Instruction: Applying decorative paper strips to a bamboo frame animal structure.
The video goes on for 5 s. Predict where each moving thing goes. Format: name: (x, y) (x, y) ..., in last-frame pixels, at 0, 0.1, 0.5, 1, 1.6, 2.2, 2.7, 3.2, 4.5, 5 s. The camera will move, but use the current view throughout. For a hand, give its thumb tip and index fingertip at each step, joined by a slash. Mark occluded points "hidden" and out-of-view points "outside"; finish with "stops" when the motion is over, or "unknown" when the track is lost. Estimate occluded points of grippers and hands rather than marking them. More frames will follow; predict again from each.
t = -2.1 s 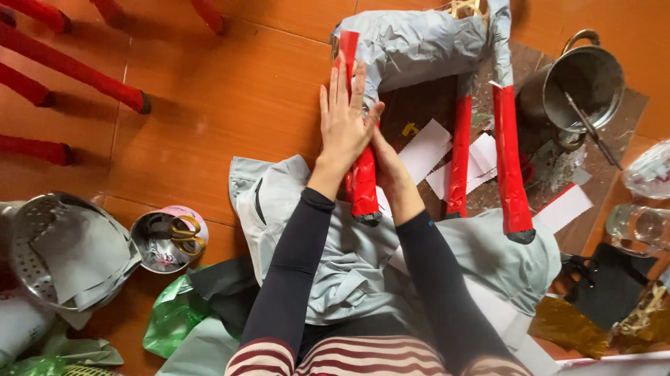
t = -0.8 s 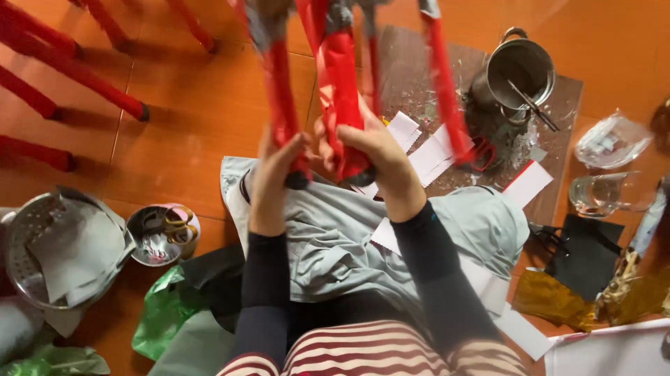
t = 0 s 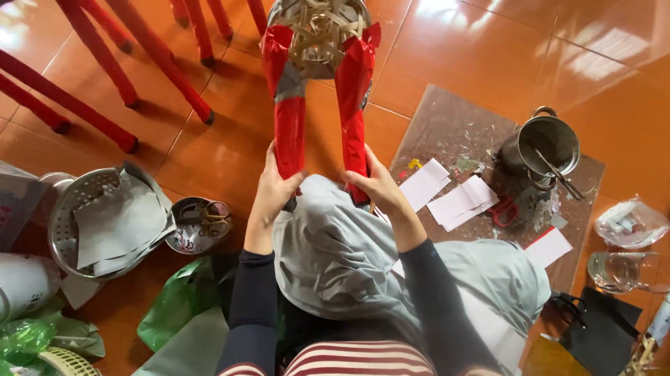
bamboo animal frame with red legs: (318, 68) (318, 71) (305, 98) (294, 88) stops
red and white paper strip: (487, 324) (487, 324) (487, 324) (498, 333) (514, 338) (466, 265) (477, 249) (475, 261) (453, 235) (458, 197)
red and white paper strip: hidden hidden hidden hidden hidden hidden hidden hidden (518, 267) (501, 260)
left hand: (306, 172)/(281, 136) (308, 172)/(279, 137) (283, 171)/(252, 146) (418, 250)/(423, 239) (408, 240)/(410, 236) (397, 219)/(392, 208) (456, 296)/(491, 274) (452, 290)/(450, 286) (446, 249)/(447, 248) (453, 201)/(461, 198)
right hand: (345, 173)/(350, 140) (346, 174)/(351, 141) (385, 209)/(381, 201) (435, 285)/(439, 273) (462, 284)/(476, 270) (508, 306)/(508, 303) (456, 296)/(462, 295) (456, 287)/(451, 291) (534, 251)/(532, 254) (477, 223)/(496, 199)

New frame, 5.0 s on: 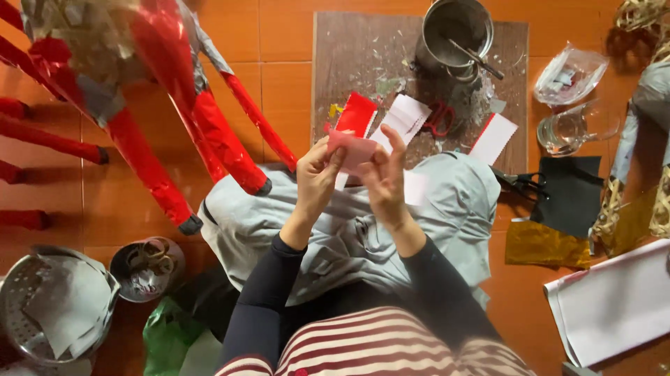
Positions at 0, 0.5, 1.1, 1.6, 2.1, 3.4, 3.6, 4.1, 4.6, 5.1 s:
red and white paper strip: (351, 141) (339, 125) (327, 137) (361, 111) (355, 116) (350, 124) (350, 123) (356, 134) (348, 132) (350, 146)
red and white paper strip: (410, 188) hidden hidden hidden hidden hidden hidden hidden hidden (343, 76)
glue brush stick: (473, 57) (473, 57) (473, 57) (473, 57) (502, 29) (358, 81) (360, 76) (352, 191) (360, 197) (355, 104)
left hand: (343, 151)/(352, 142) (349, 169)/(350, 162) (332, 149)/(318, 122) (340, 161)/(339, 156) (335, 163)/(334, 158) (340, 170)/(341, 162) (340, 171)/(343, 164) (344, 168)/(346, 168) (338, 162)/(347, 161) (345, 189)/(355, 187)
right hand: (376, 161)/(383, 129) (350, 109)/(371, 54) (327, 164)/(319, 153) (433, 41)/(443, 19) (510, 56)/(508, 57) (378, 110)/(374, 100) (377, 115)/(376, 95) (381, 228)/(374, 211) (388, 236)/(383, 218) (370, 135)/(365, 122)

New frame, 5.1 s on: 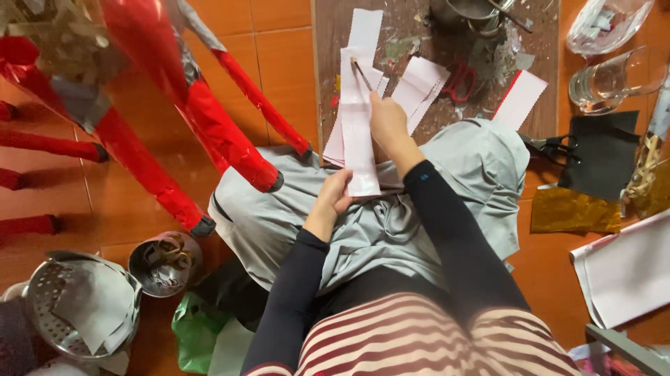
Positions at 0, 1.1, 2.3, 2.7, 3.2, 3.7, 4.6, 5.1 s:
red and white paper strip: (357, 123) (350, 126) (229, 251) (199, 149) (126, 95) (120, 91) (154, 69) (45, 78)
glue brush stick: (363, 77) (454, 24) (415, 58) stops
left hand: (354, 171)/(365, 167) (350, 166)/(349, 156) (184, 266)/(169, 253) (187, 186)/(183, 182) (40, 164)/(37, 156) (36, 144)/(48, 164) (93, 96)/(93, 98) (79, 115)/(29, 98)
right hand: (379, 111)/(373, 97) (473, 45)/(473, 41) (291, 254)/(282, 247) (164, 142)/(165, 143) (145, 34)/(129, 32) (127, 41)/(107, 35) (142, 51)/(152, 61) outside

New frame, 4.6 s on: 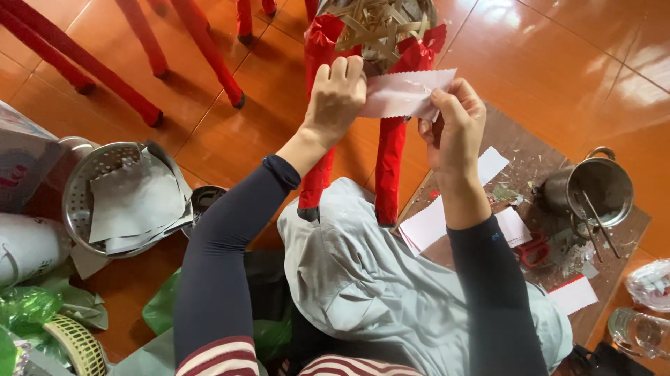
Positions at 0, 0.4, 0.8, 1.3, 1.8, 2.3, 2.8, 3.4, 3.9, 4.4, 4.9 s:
bamboo animal frame with red legs: (366, 57) (366, 57) (366, 57) (375, 52) (369, 60) (370, 64) (370, 68) (379, 69) (392, 93) stops
red and white paper strip: (398, 94) (360, 53) (338, 44) (336, 44) (335, 72) (336, 77) (342, 83) (340, 79) (354, 83) stops
red and white paper strip: (488, 165) (488, 165) (488, 165) (488, 165) (488, 165) (488, 165) (488, 165) (488, 165) (488, 165) (488, 165) (538, 209)
glue brush stick: (588, 230) (588, 230) (588, 230) (588, 230) (588, 230) (588, 230) (588, 230) (588, 230) (588, 230) (588, 230) (668, 247)
left hand: (354, 78)/(352, 79) (367, 87)/(357, 58) (328, 26)/(327, 16) (316, 34)/(325, 36) (314, 36)/(324, 41) (324, 35)/(318, 23) (314, 65)/(327, 37) (311, 53)/(331, 25) (264, 124)/(279, 103) (444, 246)/(442, 241) (430, 245)/(431, 224)
right hand: (439, 90)/(441, 99) (378, 16)/(375, 31) (379, 58)/(375, 46) (368, 74)/(383, 46) (366, 79)/(375, 62) (362, 82)/(370, 68) (366, 84)/(374, 67) (364, 78)/(369, 62) (434, 194)/(441, 176) (490, 268)/(489, 260) (595, 245)/(600, 243)

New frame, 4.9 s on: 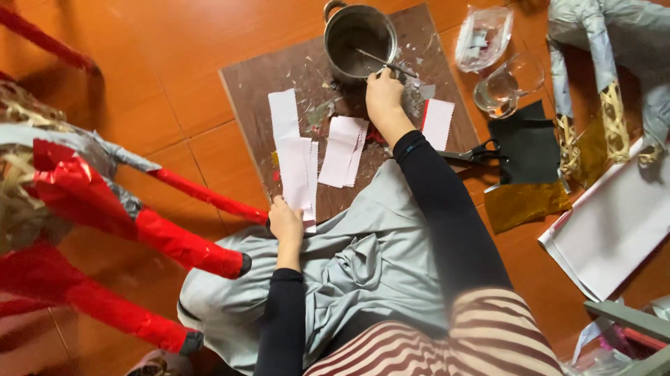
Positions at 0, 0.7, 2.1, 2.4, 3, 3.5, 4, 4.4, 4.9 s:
bamboo animal frame with red legs: (73, 219) (73, 219) (73, 219) (73, 219) (73, 219) (73, 219) (73, 219) (62, 238) (103, 240)
red and white paper strip: (37, 272) (37, 272) (37, 272) (37, 272) (37, 272) (37, 272) (37, 272) (13, 275) (46, 274)
red and white paper strip: (288, 141) (294, 153) (301, 159) (301, 159) (305, 182) (308, 178) (322, 160) (325, 157) (269, 170)
glue brush stick: (379, 63) (348, 83) (320, 236) (329, 197) (305, 143) (360, 79) (341, 85) stops
left hand: (301, 211)/(283, 200) (302, 207)/(300, 194) (298, 202)/(300, 205) (301, 210)/(309, 206) (306, 232)/(320, 226) (307, 229)/(308, 226) (297, 207)/(305, 195) (175, 252)/(171, 233) (233, 299)/(201, 266)
right hand: (372, 86)/(374, 80) (363, 115)/(355, 120) (356, 263)/(342, 247) (359, 228)/(345, 211) (325, 164)/(317, 152) (355, 118)/(356, 105) (314, 206)/(311, 200) (333, 193)/(334, 191) (241, 203)/(240, 201)

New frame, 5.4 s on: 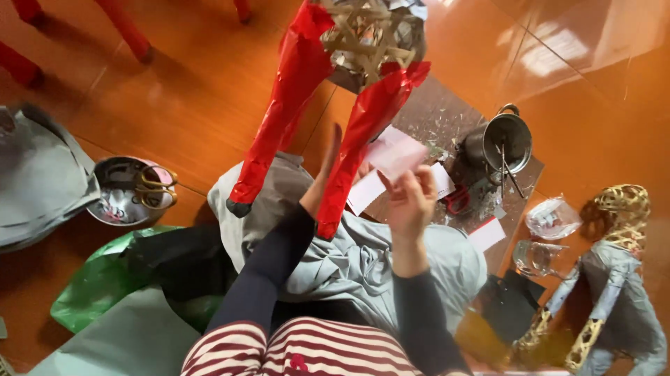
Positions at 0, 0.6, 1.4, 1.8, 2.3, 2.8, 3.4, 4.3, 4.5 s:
bamboo animal frame with red legs: (345, 84) (346, 73) (362, 70) (355, 66) (357, 67) (359, 67) (359, 62) (345, 54) (340, 58)
red and white paper strip: (300, 65) (300, 57) (312, 52) (305, 54) (315, 56) (313, 56) (308, 54) (295, 54) (291, 55)
red and white paper strip: (393, 155) (352, 106) (355, 98) (347, 99) (354, 104) (342, 100) (350, 101) (377, 84) (368, 89)
left hand: (339, 126)/(379, 127) (348, 111)/(358, 132) (336, 97)/(353, 90) (331, 99)/(348, 87) (372, 123)/(358, 89) (333, 96)/(351, 85) (356, 102)/(354, 73) (376, 129)/(383, 72) (373, 128)/(339, 71)
right hand: (407, 175)/(413, 173) (390, 119)/(395, 124) (382, 118)/(366, 94) (374, 85)/(372, 85) (377, 67)/(373, 50) (366, 130)/(361, 90) (399, 88)/(393, 69) (402, 92)/(392, 88) (394, 88)/(385, 85)

